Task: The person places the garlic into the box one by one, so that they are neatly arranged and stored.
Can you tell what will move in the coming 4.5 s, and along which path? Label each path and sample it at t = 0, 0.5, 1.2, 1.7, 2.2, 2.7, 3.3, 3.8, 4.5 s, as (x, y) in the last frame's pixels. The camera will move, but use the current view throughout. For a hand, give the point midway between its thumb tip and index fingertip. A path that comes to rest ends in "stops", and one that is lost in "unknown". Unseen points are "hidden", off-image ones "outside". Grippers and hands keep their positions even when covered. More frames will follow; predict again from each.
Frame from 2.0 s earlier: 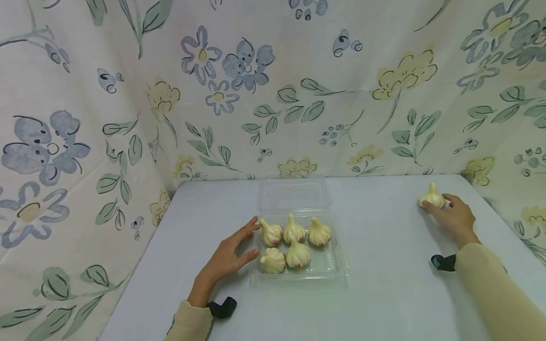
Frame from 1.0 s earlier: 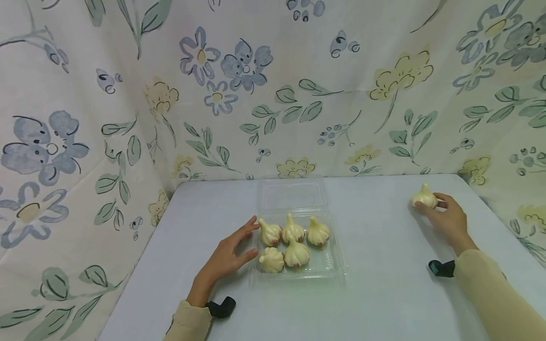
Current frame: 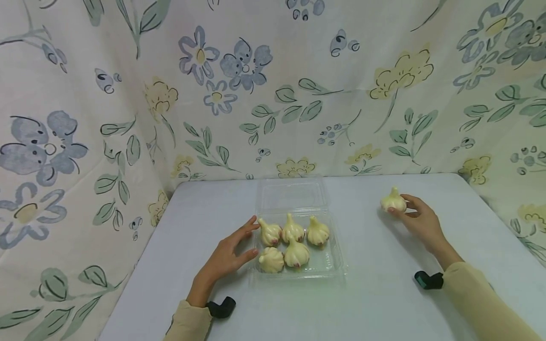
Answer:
white garlic bulb: (393, 203) (374, 207) (346, 220) (335, 229) (325, 246) (322, 253) stops
right hand: (397, 202) (378, 206) (347, 221) (337, 230) (325, 248) (321, 254) (322, 257) (322, 257) (339, 207)

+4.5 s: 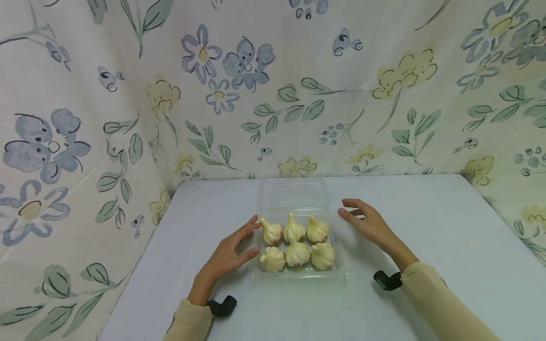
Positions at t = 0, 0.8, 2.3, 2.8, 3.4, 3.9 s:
right hand: (341, 207) (328, 197) (326, 187) (331, 192) (336, 206) (342, 221)

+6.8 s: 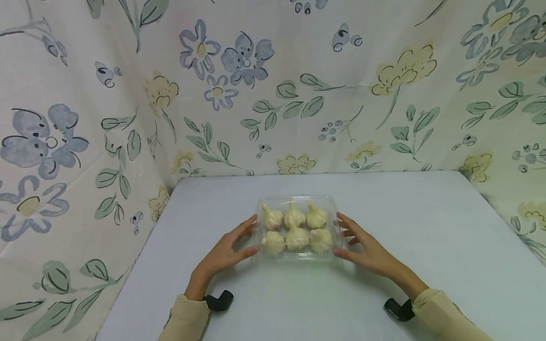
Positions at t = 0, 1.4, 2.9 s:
left hand: (255, 234) (254, 251) (258, 240)

